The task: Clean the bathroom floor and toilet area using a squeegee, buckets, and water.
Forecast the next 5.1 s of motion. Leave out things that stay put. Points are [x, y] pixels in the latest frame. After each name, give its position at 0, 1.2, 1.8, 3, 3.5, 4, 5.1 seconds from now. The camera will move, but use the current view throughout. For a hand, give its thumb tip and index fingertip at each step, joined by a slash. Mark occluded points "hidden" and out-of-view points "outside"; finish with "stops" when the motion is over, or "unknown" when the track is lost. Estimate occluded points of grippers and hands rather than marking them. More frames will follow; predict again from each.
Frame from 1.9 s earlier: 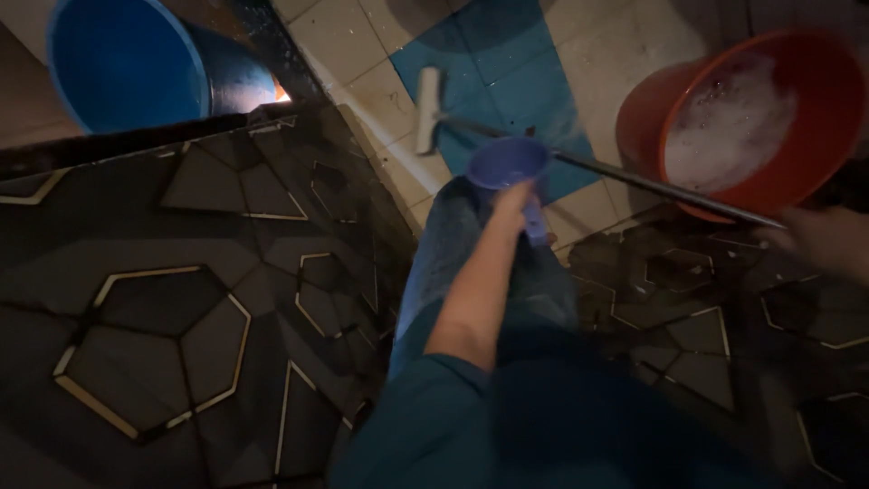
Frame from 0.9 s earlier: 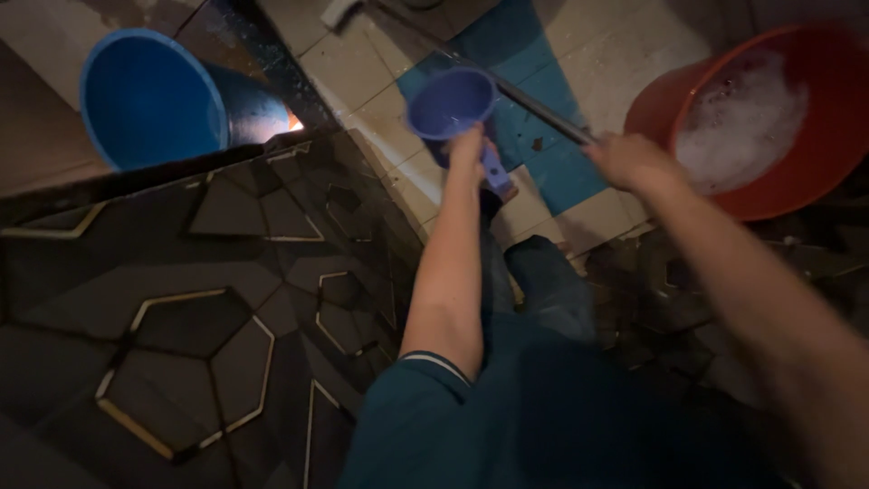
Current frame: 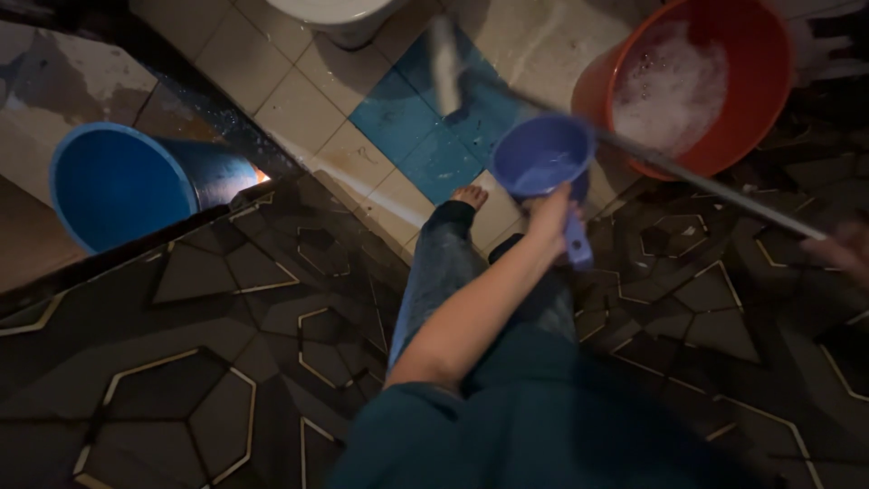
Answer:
long-handled floor squeegee brush: hidden [549, 159] [549, 172] [632, 221] [678, 201] [681, 217] [730, 150]
purple plastic water dipper: [546, 166] [555, 168] [552, 174] [581, 223] [619, 178] [671, 142] [584, 196]
red plastic bucket: [690, 88] [711, 119] [710, 129] [640, 194] stops
left hand: [568, 185]/[568, 194] [562, 178]/[564, 179] [553, 177]/[554, 180] [646, 236]/[644, 240] [680, 233]/[675, 228] [685, 236]/[684, 235] [683, 160]/[692, 196]

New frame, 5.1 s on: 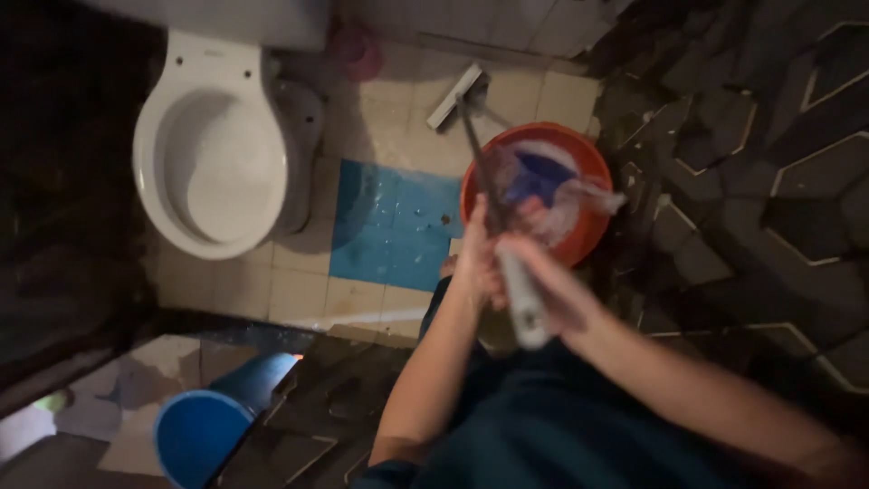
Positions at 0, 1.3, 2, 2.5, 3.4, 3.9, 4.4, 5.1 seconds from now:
long-handled floor squeegee brush: [486, 183] [415, 253] [430, 237] [436, 236] [435, 236] [433, 245] [432, 236] [421, 244]
left hand: [484, 195]/[522, 207] [440, 281]/[442, 277] [449, 269]/[453, 270] [453, 274]/[459, 280] [450, 273]/[460, 281] [450, 272]/[459, 279] [449, 261]/[457, 273] [446, 271]/[456, 286]
right hand: [514, 237]/[495, 247] [421, 328]/[415, 356] [443, 314]/[435, 324] [444, 319]/[434, 345] [434, 326]/[428, 345] [435, 322]/[429, 337] [437, 323]/[433, 349] [445, 331]/[439, 360]

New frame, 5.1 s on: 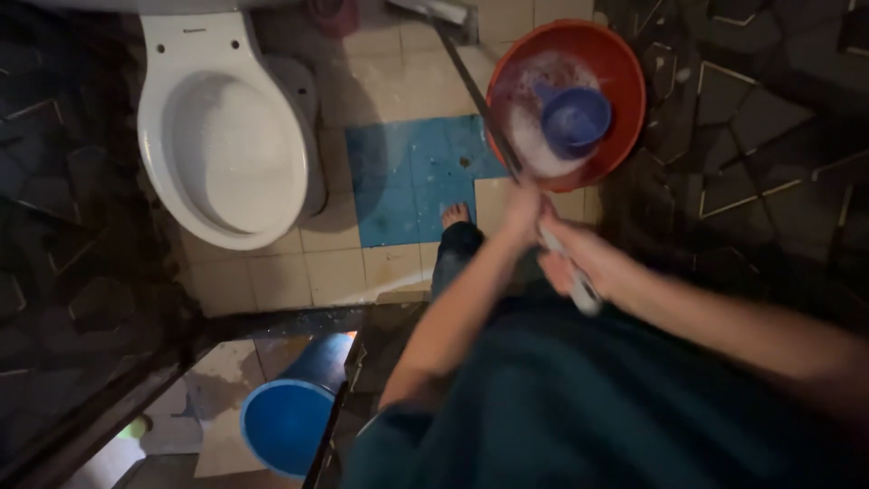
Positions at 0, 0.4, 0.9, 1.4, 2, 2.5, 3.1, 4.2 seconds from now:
long-handled floor squeegee brush: [500, 140] [511, 162] [504, 141] [503, 143] [507, 153] [504, 145] [506, 143] [519, 153]
left hand: [528, 175]/[541, 190] [535, 186]/[543, 197] [542, 187]/[549, 195] [536, 182]/[546, 190] [526, 181]/[535, 188] [528, 172]/[543, 189] [535, 174]/[544, 192] [541, 170]/[554, 187]

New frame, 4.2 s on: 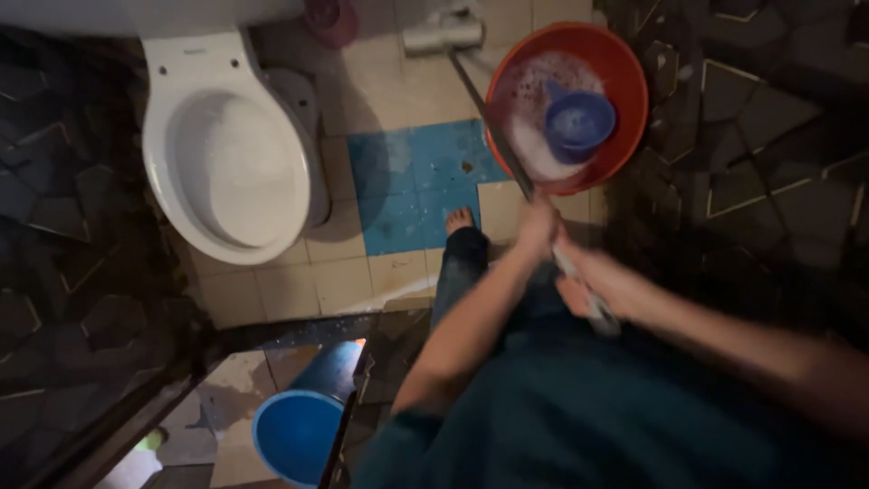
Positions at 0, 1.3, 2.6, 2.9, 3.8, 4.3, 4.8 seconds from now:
long-handled floor squeegee brush: [516, 166] [608, 123] [517, 194] [512, 206] [526, 234] [562, 210] [591, 213]
left hand: [538, 182]/[551, 198] [645, 122]/[658, 135] [540, 198]/[549, 201] [532, 199]/[548, 212] [574, 228]/[589, 227] [612, 200]/[628, 203] [648, 205]/[643, 208]
right hand: [558, 226]/[560, 263] [672, 175]/[672, 189] [540, 251]/[540, 276] [546, 258]/[552, 286] [606, 289]/[613, 295] [670, 252]/[685, 268] [732, 256]/[742, 253]

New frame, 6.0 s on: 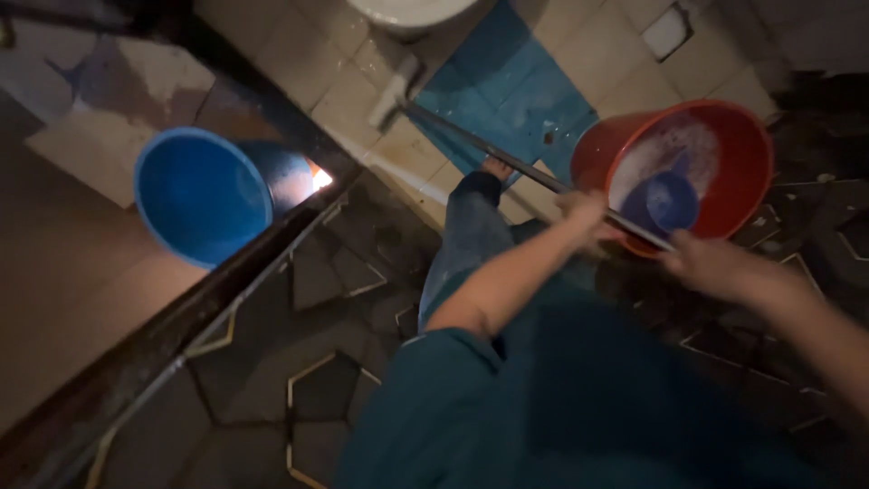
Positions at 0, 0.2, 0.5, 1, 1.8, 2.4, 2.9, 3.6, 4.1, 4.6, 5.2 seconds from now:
long-handled floor squeegee brush: [559, 187] [571, 181] [675, 118] outside outside outside [607, 23] stops
purple plastic water dipper: [663, 204] [663, 204] [663, 204] [663, 204] [663, 204] [663, 204] [697, 183] [654, 171] [694, 144] outside outside
red plastic bucket: [676, 177] [676, 177] [676, 177] [676, 177] [676, 177] [676, 177] [686, 173] [666, 198] [664, 196] [649, 190] [649, 190]
left hand: [592, 190]/[567, 195] [617, 178]/[619, 194] [656, 134]/[643, 95] outside outside outside [627, 160]/[629, 121] [619, 159]/[625, 146] [660, 156]/[650, 126] outside outside
right hand: [660, 253]/[669, 251] [701, 234]/[713, 225] [809, 148]/[813, 135] [676, 145]/[675, 131] [641, 80]/[638, 54] [611, 45]/[621, 6] [687, 181]/[679, 172] [650, 148]/[652, 144] [695, 179]/[690, 183] [616, 44]/[611, 31] outside

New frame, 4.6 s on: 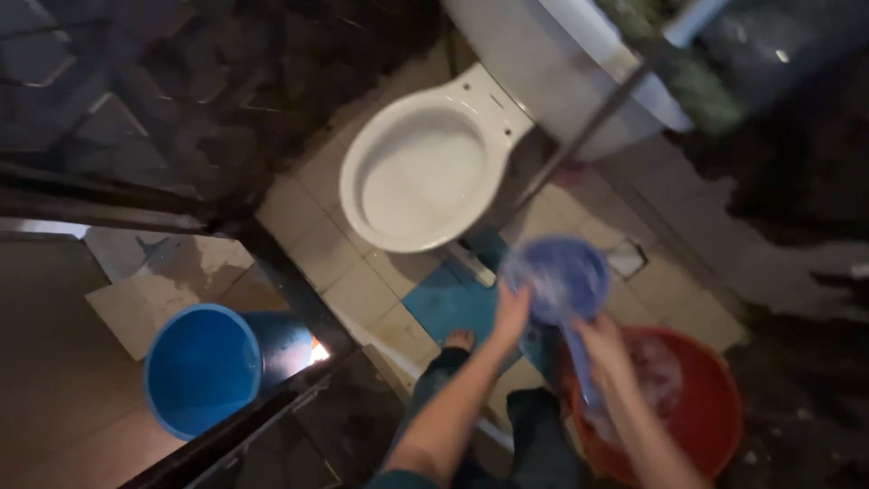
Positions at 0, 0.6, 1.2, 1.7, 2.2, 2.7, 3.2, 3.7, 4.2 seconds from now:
purple plastic water dipper: [558, 283] [399, 159] [380, 356] [257, 370] [295, 384] [342, 363] [227, 268] [393, 325] [657, 441]
left hand: [527, 280]/[512, 262] [477, 181]/[431, 161] [421, 370]/[388, 356] [339, 374]/[340, 367] [357, 400]/[363, 395] [362, 365]/[372, 364] [356, 347]/[355, 350] [446, 359]/[461, 349] [642, 477]/outside
right hand: [572, 318]/[570, 306] [487, 207]/[496, 181] [441, 386]/[455, 354] [359, 417]/[342, 369] [348, 411]/[339, 383] [391, 369]/[391, 360] [305, 289]/[301, 285] [450, 370]/[448, 351] outside

